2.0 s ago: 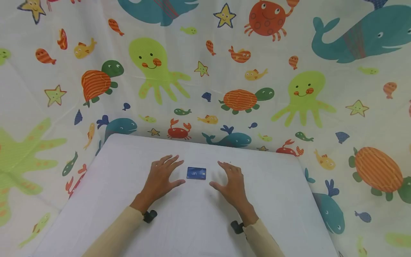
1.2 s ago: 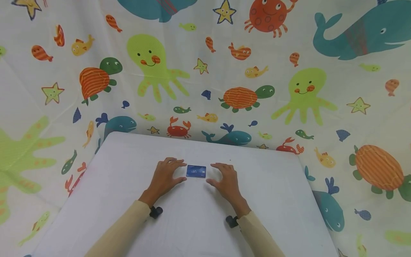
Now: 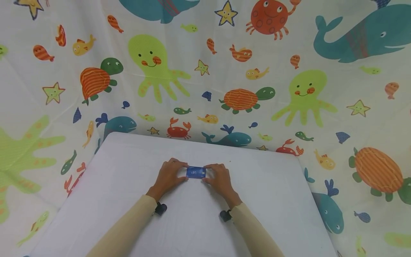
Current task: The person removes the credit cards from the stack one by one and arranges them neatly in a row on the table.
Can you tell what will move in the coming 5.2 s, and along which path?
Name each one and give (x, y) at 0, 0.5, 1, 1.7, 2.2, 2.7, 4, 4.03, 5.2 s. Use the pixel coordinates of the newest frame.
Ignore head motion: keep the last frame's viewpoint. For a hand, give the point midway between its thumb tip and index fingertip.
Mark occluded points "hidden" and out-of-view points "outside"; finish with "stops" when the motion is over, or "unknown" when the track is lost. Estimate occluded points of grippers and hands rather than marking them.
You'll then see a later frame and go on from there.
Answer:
dark blue credit card: (196, 172) (196, 172) (196, 172) (196, 171) (194, 172) (193, 174) (182, 179) (182, 179) (173, 183)
left hand: (184, 172) (185, 171) (185, 172) (186, 171) (184, 173) (182, 174) (171, 179) (171, 180) (162, 183)
right hand: (199, 173) (199, 173) (198, 173) (198, 172) (197, 173) (195, 174) (185, 178) (185, 179) (177, 182)

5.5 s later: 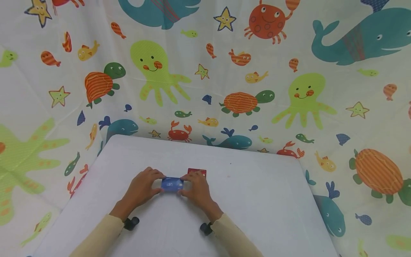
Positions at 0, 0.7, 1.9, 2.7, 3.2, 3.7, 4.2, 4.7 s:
dark blue credit card: (171, 184) (166, 187) (156, 188) (150, 189) (147, 190) (144, 191) (141, 192) (139, 193)
left hand: (160, 185) (153, 187) (144, 189) (138, 190) (134, 191) (132, 192) (129, 194) (127, 194)
right hand: (175, 185) (169, 186) (159, 188) (153, 190) (149, 191) (146, 193) (143, 194) (141, 195)

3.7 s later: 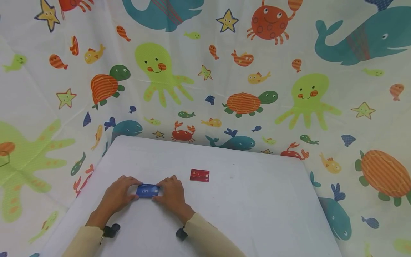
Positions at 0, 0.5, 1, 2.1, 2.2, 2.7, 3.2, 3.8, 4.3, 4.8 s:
dark blue credit card: (148, 191) (144, 192) (141, 192) (140, 194) (140, 194) (137, 191) stops
left hand: (135, 192) (133, 193) (131, 194) (130, 195) (130, 195) (134, 190) (140, 187) (149, 184) (156, 183) (163, 183)
right hand: (150, 193) (147, 194) (145, 194) (144, 195) (144, 195) (148, 191) (156, 188) (168, 185) (173, 184) (179, 183)

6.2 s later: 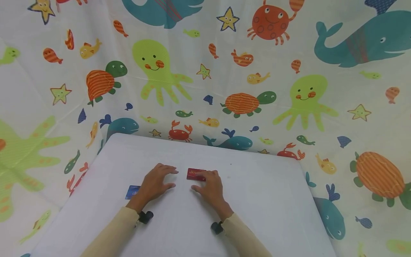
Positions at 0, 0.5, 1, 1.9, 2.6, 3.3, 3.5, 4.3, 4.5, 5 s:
left hand: (173, 179) (177, 178) (180, 177) (186, 175) (187, 175) (187, 174) (187, 175) (184, 177) (184, 177) (181, 179)
right hand: (190, 179) (194, 179) (198, 177) (199, 175) (199, 175) (199, 175) (199, 175) (197, 177) (197, 177) (194, 179)

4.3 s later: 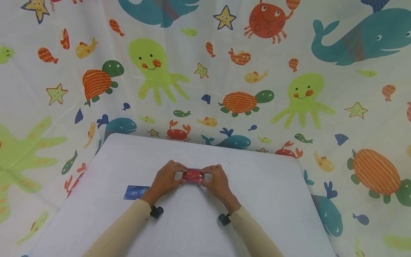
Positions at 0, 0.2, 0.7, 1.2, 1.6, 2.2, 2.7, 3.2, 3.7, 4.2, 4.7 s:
red credit card: (193, 176) (192, 177) (189, 178) (186, 181) (184, 183) (180, 186) (177, 189) (173, 190) (170, 191) (167, 192) (164, 193)
left hand: (183, 176) (182, 177) (180, 178) (176, 181) (174, 184) (170, 188) (166, 190) (162, 191) (159, 192) (155, 193) (152, 194)
right hand: (196, 176) (195, 177) (193, 178) (189, 181) (187, 184) (184, 188) (180, 190) (177, 192) (173, 192) (170, 194) (167, 194)

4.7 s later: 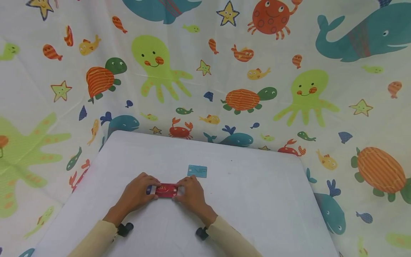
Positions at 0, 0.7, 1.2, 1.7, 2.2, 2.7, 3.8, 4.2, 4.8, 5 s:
left hand: (155, 191) (155, 191) (155, 191) (159, 187) (167, 182) (174, 178) (185, 175) (188, 173) stops
right hand: (169, 192) (168, 192) (169, 193) (175, 187) (183, 182) (188, 179) (199, 174) stops

